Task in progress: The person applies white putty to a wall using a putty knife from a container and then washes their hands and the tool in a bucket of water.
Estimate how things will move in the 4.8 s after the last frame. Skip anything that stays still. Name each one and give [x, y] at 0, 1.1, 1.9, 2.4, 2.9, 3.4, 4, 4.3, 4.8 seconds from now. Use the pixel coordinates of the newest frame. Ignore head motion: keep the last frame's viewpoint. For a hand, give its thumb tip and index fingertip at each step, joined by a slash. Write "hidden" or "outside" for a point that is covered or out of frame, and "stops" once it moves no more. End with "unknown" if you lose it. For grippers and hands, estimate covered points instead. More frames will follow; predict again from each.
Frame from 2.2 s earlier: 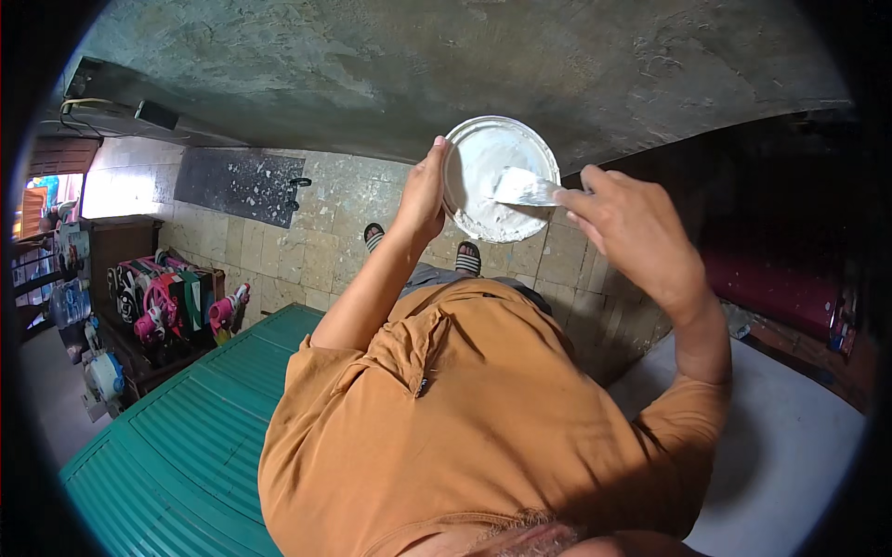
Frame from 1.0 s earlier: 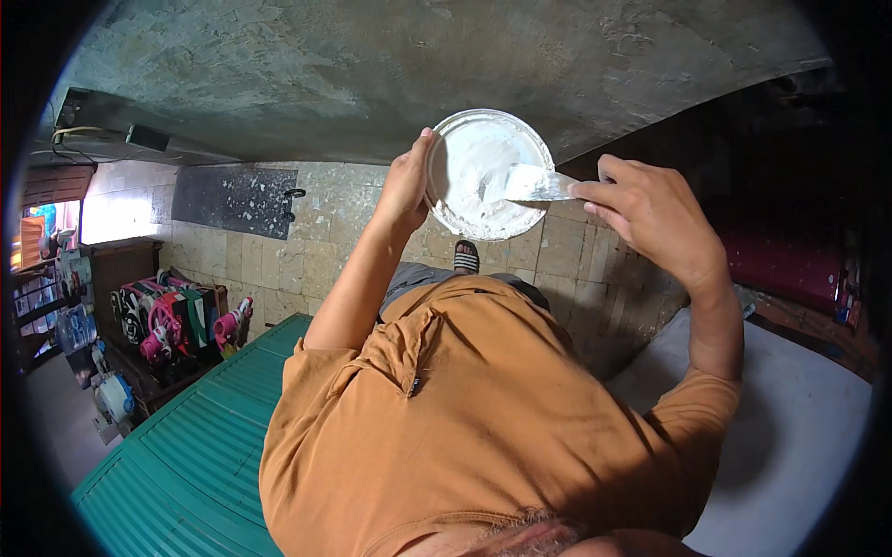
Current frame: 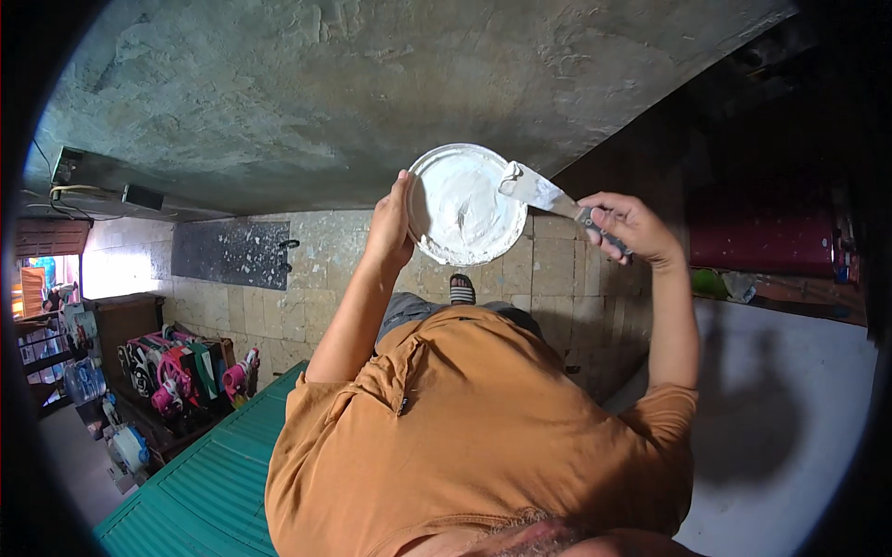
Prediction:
round white putty container lid: [466, 203] [449, 215] [454, 211] stops
metal putty knife: [566, 205] [570, 94] [571, 102] [586, 100] [580, 105] [574, 117] [573, 86] [569, 96] [565, 85]
left hand: [403, 172]/[426, 178] [389, 195]/[411, 197] [394, 191]/[415, 194] [395, 194]/[415, 193] [395, 193]/[416, 197] [395, 189]/[416, 189] stops
right hand: [591, 215]/[576, 211] [576, 124]/[576, 109] [573, 120]/[572, 117] [584, 118]/[585, 113] [583, 133]/[584, 128] [578, 147]/[579, 142] [579, 114]/[580, 110] [569, 116]/[569, 121] [569, 110]/[571, 117]

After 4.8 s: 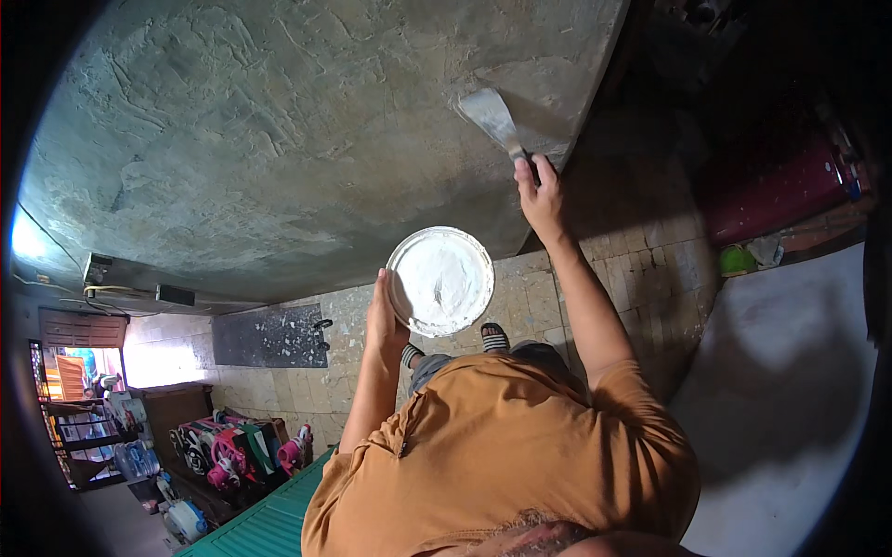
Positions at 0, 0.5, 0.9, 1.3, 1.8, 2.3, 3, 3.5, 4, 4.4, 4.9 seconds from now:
round white putty container lid: [439, 281] [441, 283] [439, 284] [436, 285] [440, 280] [438, 284] [435, 285] [436, 290] [436, 289] [439, 277] [452, 269]
metal putty knife: [507, 138] [503, 138] [517, 135] [544, 146] [506, 140] [504, 151] [537, 164] [532, 143] [511, 104] [544, 113] [569, 74]
right hand: [517, 163]/[523, 167] [515, 161]/[522, 166] [528, 163]/[532, 166] [548, 169]/[549, 178] [516, 164]/[522, 175] [514, 174]/[524, 181] [544, 181]/[548, 188] [537, 161]/[543, 170] [522, 123]/[532, 132] [568, 130]/[572, 126] [597, 83]/[591, 69]

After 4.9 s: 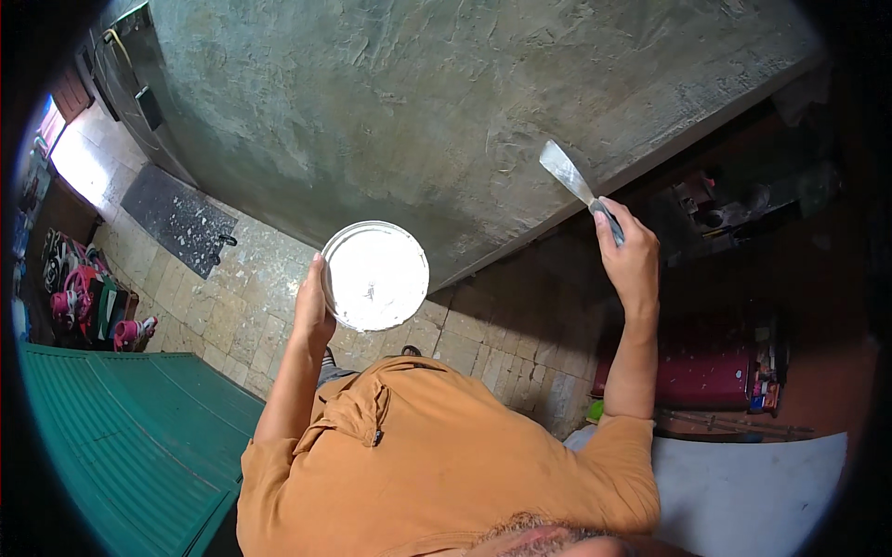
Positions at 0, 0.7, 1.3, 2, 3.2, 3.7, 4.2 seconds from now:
round white putty container lid: [374, 276] [363, 268] [360, 263] [356, 260] [318, 265] [324, 255] [332, 254]
metal putty knife: [583, 192] [534, 187] [524, 175] [550, 170] [476, 198] [480, 203] [469, 217]
left hand: [318, 256]/[343, 256] [308, 247]/[333, 248] [306, 242]/[330, 244] [303, 238]/[326, 241] [277, 233]/[293, 236] [286, 221]/[302, 228] [292, 219]/[305, 226]
right hand: [598, 214]/[602, 200] [556, 202]/[560, 188] [548, 183]/[552, 172] [571, 180]/[579, 170] [472, 208]/[462, 214] [476, 217]/[464, 220] [465, 224]/[461, 228]

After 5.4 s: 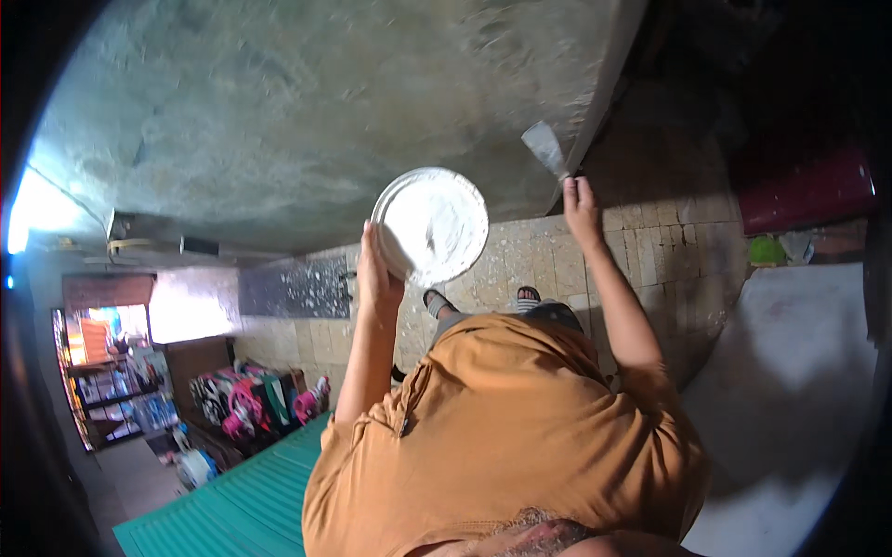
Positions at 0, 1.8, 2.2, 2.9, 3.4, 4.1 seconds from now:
round white putty container lid: [429, 227] [496, 202] [494, 205] [482, 216] [429, 233] [381, 241]
metal putty knife: [556, 164] [511, 207] [547, 202] [573, 188] [561, 173] [554, 139]
left hand: [365, 224]/[388, 216] [435, 181]/[458, 187] [434, 184]/[455, 188] [424, 200]/[444, 201] [376, 223]/[397, 221] [335, 228]/[358, 226]
right hand: [565, 182]/[569, 186] [556, 213]/[534, 204] [576, 217]/[557, 204] [599, 204]/[584, 207] [572, 200]/[554, 181] [554, 151]/[558, 141]

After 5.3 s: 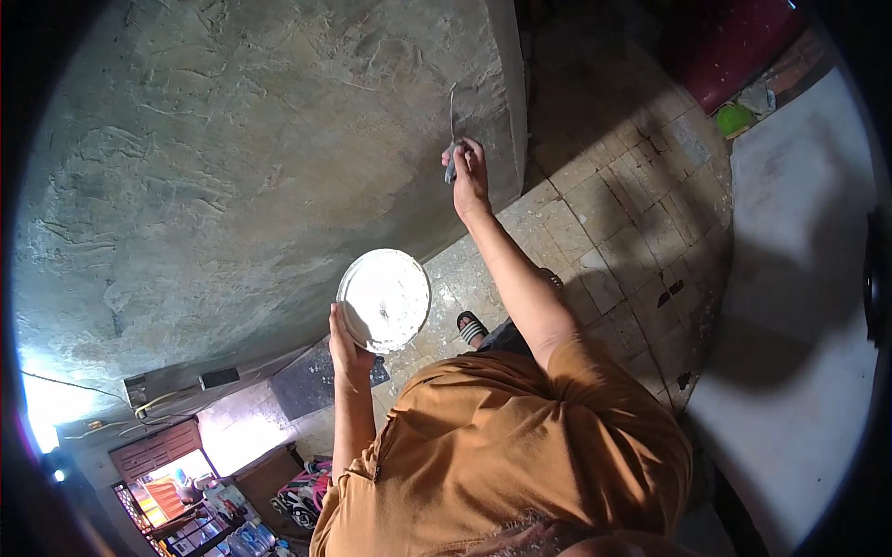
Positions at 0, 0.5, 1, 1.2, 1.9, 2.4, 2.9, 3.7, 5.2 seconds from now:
round white putty container lid: [383, 301] [381, 301] [385, 299] [386, 298] [387, 297] [389, 293] [390, 292] [366, 300] [415, 284]
metal putty knife: [452, 134] [439, 130] [440, 143] [466, 130] [469, 135] [484, 113] [460, 121] [432, 133] [538, 83]
right hand: [456, 145]/[456, 140] [444, 141]/[444, 140] [450, 150]/[450, 154] [468, 140]/[466, 144] [473, 140]/[474, 144] [485, 126]/[484, 131] [464, 133]/[462, 139] [430, 150]/[433, 156] [549, 88]/[555, 80]

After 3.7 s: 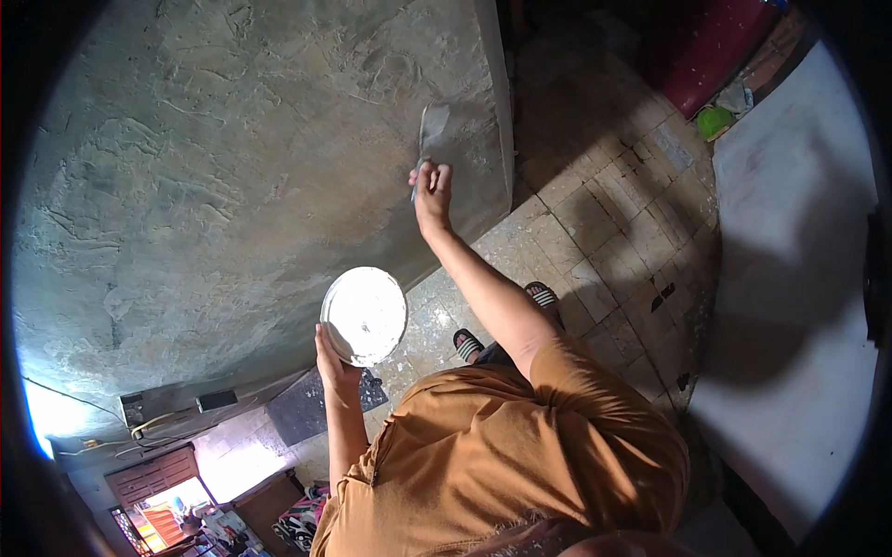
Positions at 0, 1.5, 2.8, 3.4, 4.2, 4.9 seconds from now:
round white putty container lid: [364, 317] [412, 299] [430, 286] [444, 245] [480, 224] [474, 220]
metal putty knife: [421, 153] [518, 101] [506, 97] [536, 155] [487, 197] [518, 200]
left hand: [319, 327]/[340, 313] [367, 318]/[382, 303] [382, 306]/[396, 289] [385, 273]/[404, 263] [417, 237]/[441, 230] [416, 237]/[439, 228]
right hand: [420, 169]/[423, 175] [529, 104]/[533, 97] [522, 99]/[526, 92] [564, 156]/[555, 145] [511, 199]/[496, 193] [543, 199]/[531, 195]

